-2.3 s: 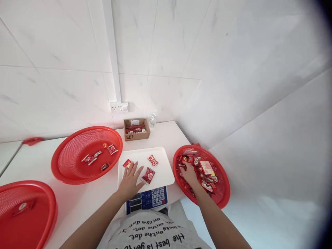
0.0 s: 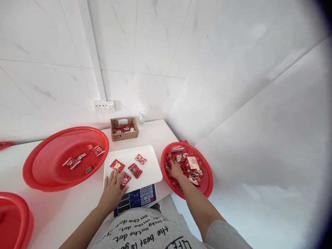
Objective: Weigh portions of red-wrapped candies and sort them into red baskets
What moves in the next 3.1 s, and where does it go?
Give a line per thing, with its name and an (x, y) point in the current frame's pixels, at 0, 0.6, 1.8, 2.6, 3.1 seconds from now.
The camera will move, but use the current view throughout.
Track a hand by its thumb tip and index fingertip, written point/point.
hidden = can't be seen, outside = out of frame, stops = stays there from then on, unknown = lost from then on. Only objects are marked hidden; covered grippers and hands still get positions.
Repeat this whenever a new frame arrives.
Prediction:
left hand: (125, 184)/(124, 172) (125, 185)/(125, 173) (124, 184)/(124, 173) (142, 170)/(134, 157) (143, 173)/(144, 165)

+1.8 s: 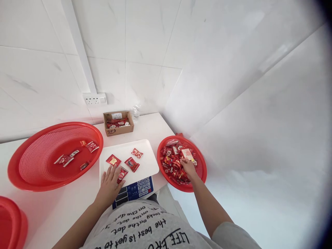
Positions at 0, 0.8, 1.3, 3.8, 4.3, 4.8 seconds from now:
red and white candy packet: (137, 153) (137, 153) (138, 155) (135, 161) stops
left hand: (122, 179)/(121, 167) (139, 164)/(131, 152) (140, 167)/(141, 159) unknown

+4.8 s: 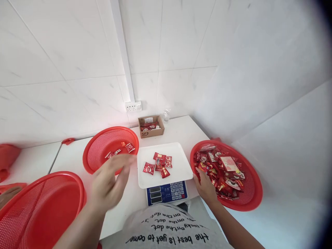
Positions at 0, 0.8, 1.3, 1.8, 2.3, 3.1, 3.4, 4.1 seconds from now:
red plastic basket: (110, 148) (110, 148) (108, 167) (97, 193) (62, 212) stops
red plastic basket: (41, 211) (30, 223) (27, 196) (25, 188) (111, 144) stops
red candy packet with white logo: (149, 168) (149, 168) (149, 168) (149, 168) (149, 168) (149, 168) (153, 167) (122, 137)
left hand: (122, 169)/(125, 156) (95, 165)/(78, 162) (84, 170)/(76, 159) (70, 176)/(72, 162) (71, 183)/(87, 169) (138, 162)/(138, 155) (154, 171)/(156, 165) (173, 171)/(170, 156)

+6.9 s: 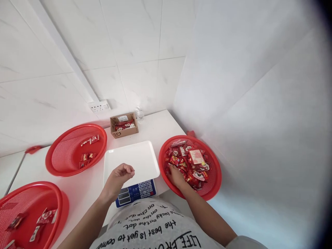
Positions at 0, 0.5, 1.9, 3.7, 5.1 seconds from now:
red candy packet with round logo: hidden hidden (174, 159) (128, 155) (126, 157)
left hand: (135, 172)/(129, 173) (136, 178)/(133, 181) (116, 189)/(117, 189) (137, 171)/(141, 162) (118, 186)/(120, 175)
right hand: (168, 173)/(167, 166) (178, 169)/(176, 167) (173, 159)/(175, 158) (170, 173)/(174, 163) unknown

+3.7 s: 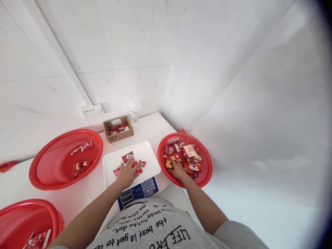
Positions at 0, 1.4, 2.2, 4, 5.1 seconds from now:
red candy packet with round logo: (128, 157) (126, 159) (126, 159) (132, 162) (131, 164)
left hand: (139, 171)/(141, 162) (122, 188)/(122, 178) (124, 185)/(122, 173) (137, 175)/(137, 164) (120, 186)/(122, 177)

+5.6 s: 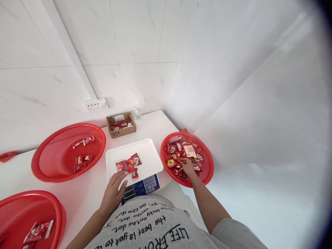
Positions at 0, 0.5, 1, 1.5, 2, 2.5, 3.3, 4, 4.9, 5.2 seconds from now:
orange-red candy packet: (179, 160) (153, 161) (142, 174) (135, 160) (134, 160) (134, 161) (126, 163) (120, 166) stops
left hand: (126, 182)/(128, 175) (125, 182)/(128, 176) (138, 174)/(131, 160) (138, 170)/(140, 161) (139, 163)/(139, 156) (135, 162)/(131, 152) (136, 166)/(130, 155) (92, 173)/(84, 166) (60, 174)/(37, 185) (60, 175)/(38, 186)
right hand: (182, 162)/(180, 160) (157, 160)/(155, 157) (162, 162)/(164, 155) (162, 162)/(163, 156) (161, 163)/(163, 156) stops

